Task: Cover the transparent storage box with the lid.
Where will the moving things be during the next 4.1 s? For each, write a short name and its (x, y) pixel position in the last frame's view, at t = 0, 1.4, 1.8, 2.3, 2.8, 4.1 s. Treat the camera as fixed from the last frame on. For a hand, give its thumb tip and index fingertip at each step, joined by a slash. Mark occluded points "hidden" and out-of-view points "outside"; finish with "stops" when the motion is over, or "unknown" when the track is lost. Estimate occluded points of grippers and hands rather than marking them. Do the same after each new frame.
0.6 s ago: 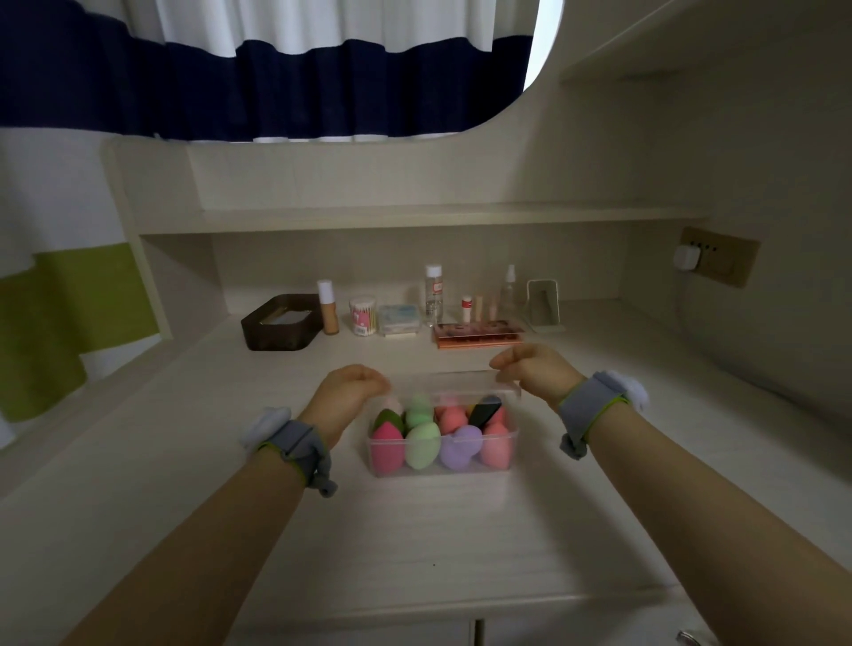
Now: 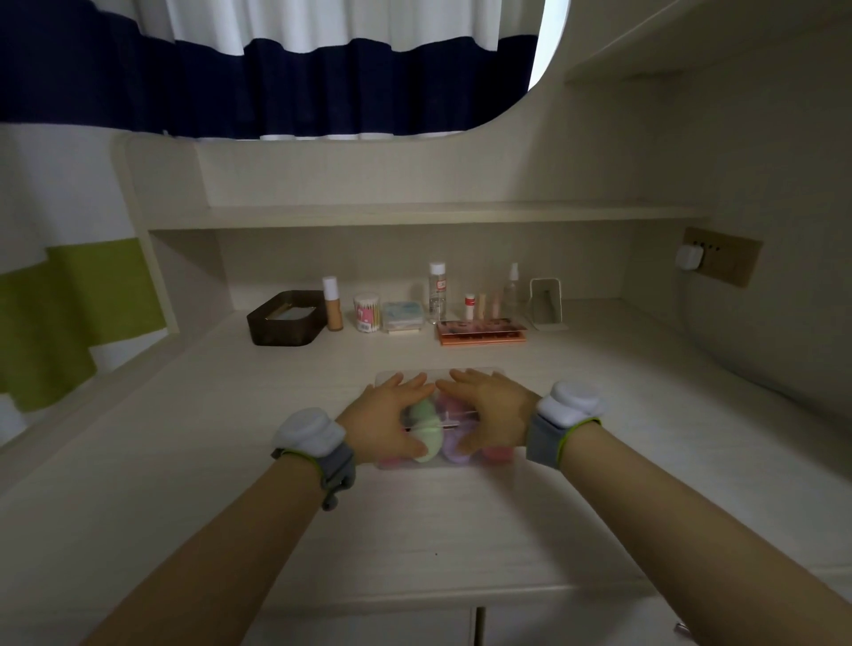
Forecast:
transparent storage box of makeup sponges: (442, 434) (440, 424) (433, 410) (423, 390) (413, 377) (396, 353)
transparent plastic lid: (441, 398) (439, 392) (432, 381) (422, 365) (412, 353) (396, 334)
left hand: (435, 453)/(434, 378) (428, 431)/(423, 376) (418, 416)/(417, 368) (400, 390)/(401, 356) (390, 381)/(392, 351) (376, 366)/(375, 328)
right hand: (453, 446)/(435, 373) (461, 427)/(449, 375) (459, 414)/(450, 371) (452, 389)/(455, 369) (443, 375)/(445, 359) (424, 362)/(426, 343)

